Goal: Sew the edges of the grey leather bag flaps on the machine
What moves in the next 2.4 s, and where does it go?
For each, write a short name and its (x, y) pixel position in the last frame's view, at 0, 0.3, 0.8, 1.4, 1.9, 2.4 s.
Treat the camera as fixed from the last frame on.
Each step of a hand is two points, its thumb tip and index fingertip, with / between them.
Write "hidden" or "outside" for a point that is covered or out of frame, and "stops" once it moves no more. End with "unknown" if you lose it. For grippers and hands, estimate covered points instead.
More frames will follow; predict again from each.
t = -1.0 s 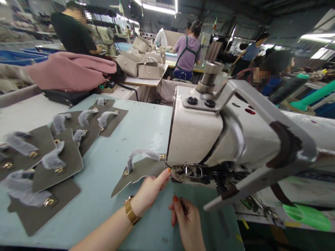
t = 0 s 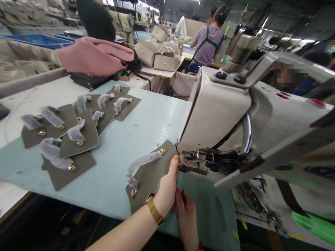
grey leather bag flap with wrapped handle: (152, 173) (152, 179) (146, 176) (165, 193) (167, 195) (163, 210)
small dark thread snips: (184, 197) (193, 193) (173, 174) (188, 179) (191, 201) (183, 212)
right hand: (177, 190)/(175, 206) (184, 183)/(177, 186) (168, 166)/(163, 174) (179, 173)/(176, 182) (180, 193)/(183, 207) (174, 198)/(168, 207)

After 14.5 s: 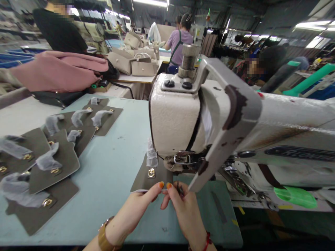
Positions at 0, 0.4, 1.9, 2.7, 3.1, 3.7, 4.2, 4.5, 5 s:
grey leather bag flap with wrapped handle: (154, 171) (152, 166) (145, 151) (146, 157) (146, 159) (141, 158) (138, 162) (134, 163) (127, 173)
small dark thread snips: (180, 190) (181, 194) (174, 204) (177, 201) (172, 178) (172, 179) (175, 179) (174, 179) (179, 178)
left hand: (160, 184)/(159, 197) (161, 177)/(160, 188) (161, 162)/(165, 161) unknown
right hand: (169, 182)/(165, 201) (169, 188)/(163, 194) (167, 199)/(161, 211) (169, 195)/(163, 206) (165, 168)/(160, 183) (164, 169)/(164, 184) (166, 169)/(167, 184) (167, 170)/(166, 184) (170, 170)/(166, 172)

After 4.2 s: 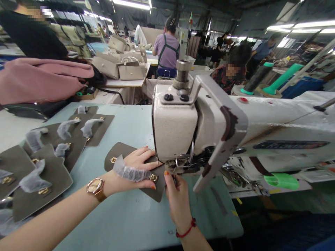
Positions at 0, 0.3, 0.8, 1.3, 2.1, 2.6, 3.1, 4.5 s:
grey leather bag flap with wrapped handle: (137, 169) (134, 171) (127, 182) (129, 185) (125, 180) (130, 174) (132, 170) hidden
small dark thread snips: (176, 181) (175, 181) (180, 179) (183, 197) (182, 193) (181, 181) (181, 180) (174, 216)
right hand: (166, 172)/(169, 187) (167, 173)/(167, 187) (171, 172)/(166, 176) (173, 189)/(170, 202) (172, 186)/(168, 208) (170, 176)/(167, 187) (171, 170)/(164, 186) (167, 213)/(165, 227)

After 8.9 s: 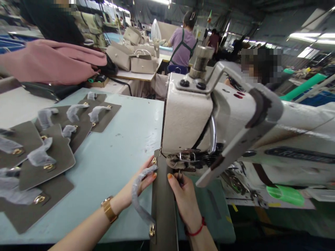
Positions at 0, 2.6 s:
grey leather bag flap with wrapped handle: (164, 201) (160, 141)
left hand: (156, 172)/(155, 155) (113, 114)/(110, 112)

